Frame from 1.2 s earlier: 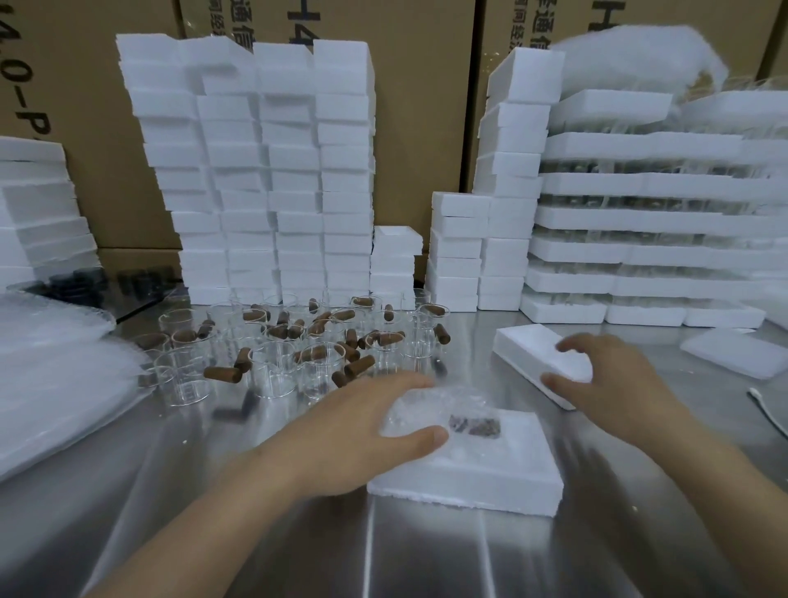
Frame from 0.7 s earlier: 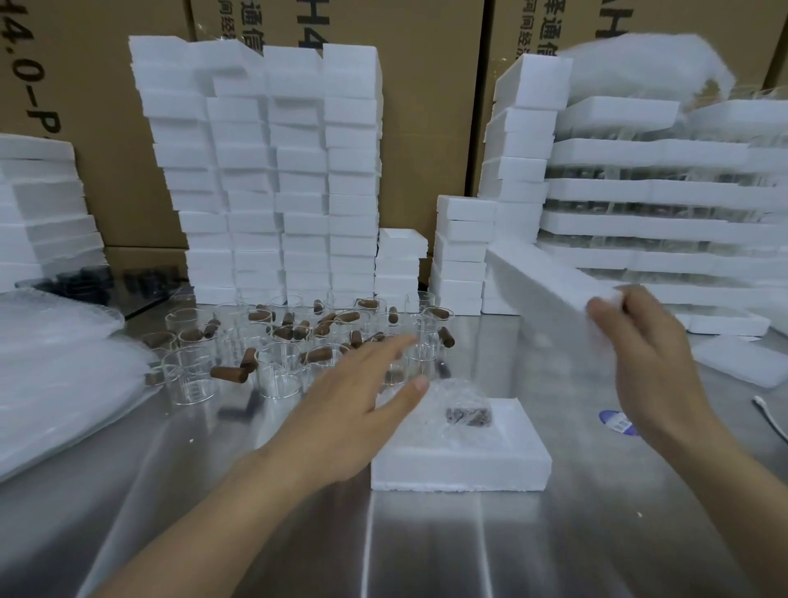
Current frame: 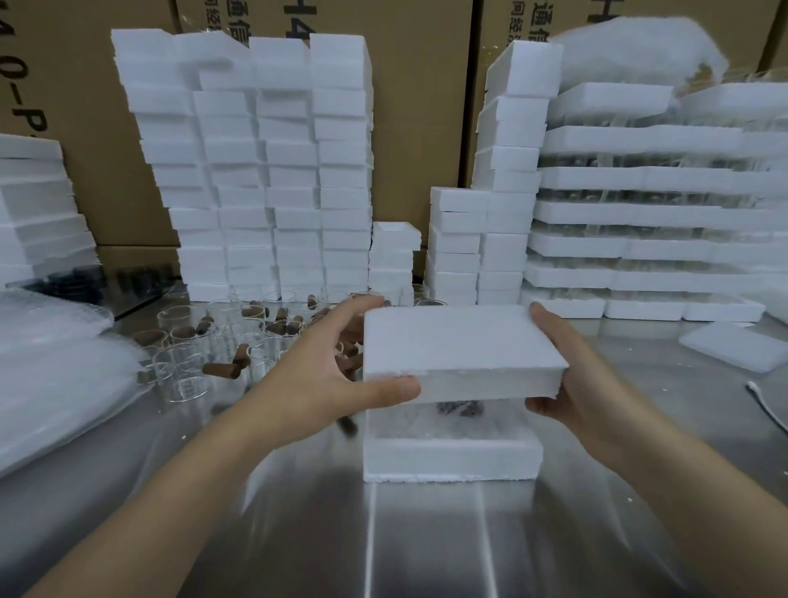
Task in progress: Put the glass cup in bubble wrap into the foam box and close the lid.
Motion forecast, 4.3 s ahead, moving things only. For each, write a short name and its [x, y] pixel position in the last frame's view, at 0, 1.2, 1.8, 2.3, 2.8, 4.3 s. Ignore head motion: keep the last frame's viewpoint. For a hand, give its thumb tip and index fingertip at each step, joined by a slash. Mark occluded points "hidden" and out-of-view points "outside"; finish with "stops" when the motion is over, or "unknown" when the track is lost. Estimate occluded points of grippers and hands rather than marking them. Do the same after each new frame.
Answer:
white foam lid: [461, 350] [454, 397] [452, 402] [487, 350] hidden [460, 145]
white foam box base: [452, 451] [452, 451] [438, 434] [482, 347] hidden [460, 171]
left hand: [416, 393]/[394, 296] [408, 458]/[402, 348] [404, 457]/[407, 342] [410, 419]/[392, 313] unknown
right hand: [530, 308]/[505, 325] [492, 358]/[490, 361] [509, 441]/[487, 373] [530, 430]/[516, 356] unknown

